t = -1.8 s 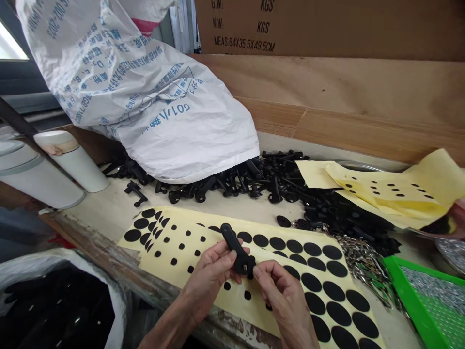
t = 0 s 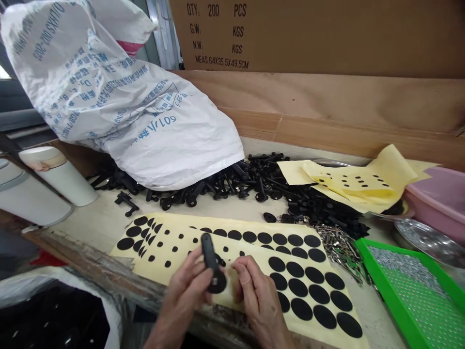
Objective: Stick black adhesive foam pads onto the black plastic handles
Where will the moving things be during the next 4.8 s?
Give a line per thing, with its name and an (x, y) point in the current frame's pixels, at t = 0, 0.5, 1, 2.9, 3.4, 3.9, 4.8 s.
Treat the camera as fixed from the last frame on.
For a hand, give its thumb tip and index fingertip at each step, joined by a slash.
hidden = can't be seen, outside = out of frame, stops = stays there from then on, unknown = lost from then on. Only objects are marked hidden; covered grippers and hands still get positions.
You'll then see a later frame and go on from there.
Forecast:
black plastic handle: hidden hidden hidden hidden hidden (225, 231) (234, 240)
black foam ring pad: hidden hidden (264, 281) hidden hidden (259, 252) (241, 255)
yellow backing sheet with partly used black pads: (229, 274) (229, 274) (206, 284) (211, 273) stops
right hand: (243, 263)/(236, 274) (281, 265)/(281, 268) (271, 265)/(267, 266) unknown

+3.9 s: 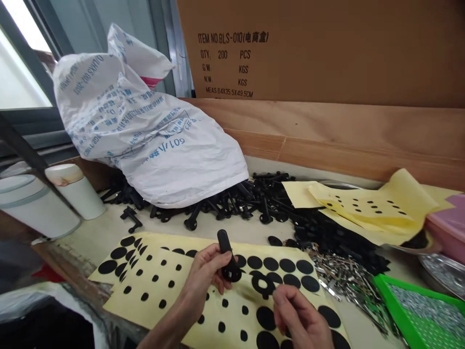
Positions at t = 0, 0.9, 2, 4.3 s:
black plastic handle: (227, 256) (237, 267) (236, 267) hidden
black foam ring pad: (263, 284) (243, 285) (243, 285) hidden
left hand: (232, 251)/(236, 257) (239, 259)/(242, 268) (240, 260)/(241, 270) (191, 316)/(199, 287)
right hand: (276, 287)/(274, 302) (254, 283)/(252, 301) (252, 283)/(252, 300) (295, 305)/(293, 309)

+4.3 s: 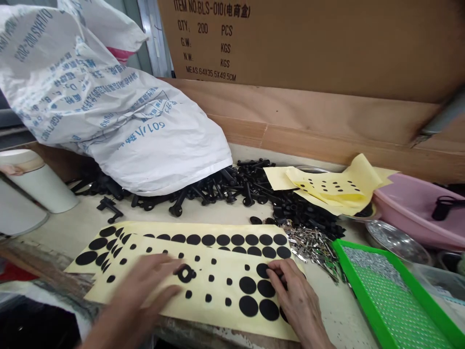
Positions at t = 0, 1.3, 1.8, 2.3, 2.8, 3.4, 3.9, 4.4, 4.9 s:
black foam ring pad: (264, 270) (258, 267) (255, 258) (253, 250) (225, 257) stops
left hand: (177, 289)/(184, 264) (256, 262)/(254, 268) (201, 220)/(198, 207) (220, 235)/(223, 234) (219, 236)/(223, 242) (217, 237)/(224, 242) (217, 238)/(224, 240) (217, 239)/(224, 243) (223, 250)/(222, 240)

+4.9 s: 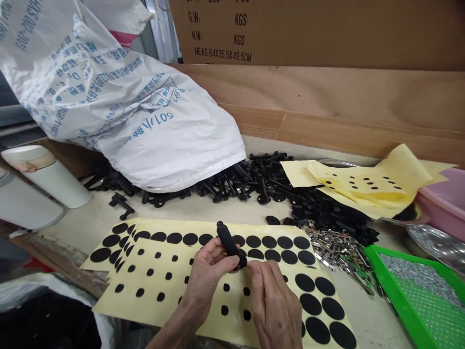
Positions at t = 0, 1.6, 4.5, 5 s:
black plastic handle: hidden hidden (227, 210) (232, 256)
left hand: (240, 255)/(238, 243) (223, 301)/(234, 284) (230, 218)/(228, 208) (231, 251)/(237, 253)
right hand: (254, 269)/(245, 269) (278, 299)/(277, 299) unknown

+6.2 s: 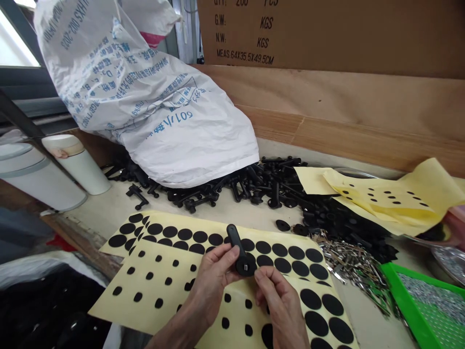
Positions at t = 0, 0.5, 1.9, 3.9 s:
left hand: (240, 247)/(245, 251) (239, 246)/(244, 251) (242, 256)/(244, 244) (198, 325)/(200, 293)
right hand: (256, 267)/(257, 285) (256, 267)/(258, 286) (255, 266)/(254, 282) (301, 323)/(295, 311)

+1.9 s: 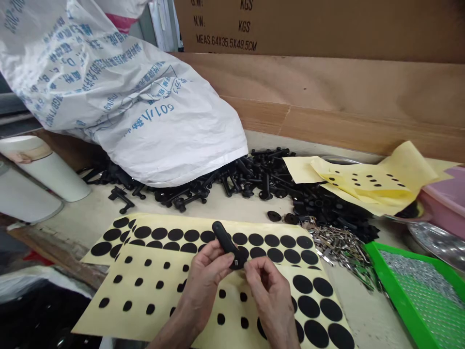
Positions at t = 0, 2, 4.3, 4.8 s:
black plastic handle: (122, 199) (122, 199) (103, 200) (225, 260)
black foam ring pad: hidden (288, 307) hidden (254, 222)
left hand: (233, 252)/(235, 240) (190, 329)/(191, 295) (122, 199)/(121, 200) (208, 250)/(210, 246)
right hand: (247, 261)/(247, 276) (294, 310)/(288, 298) unknown

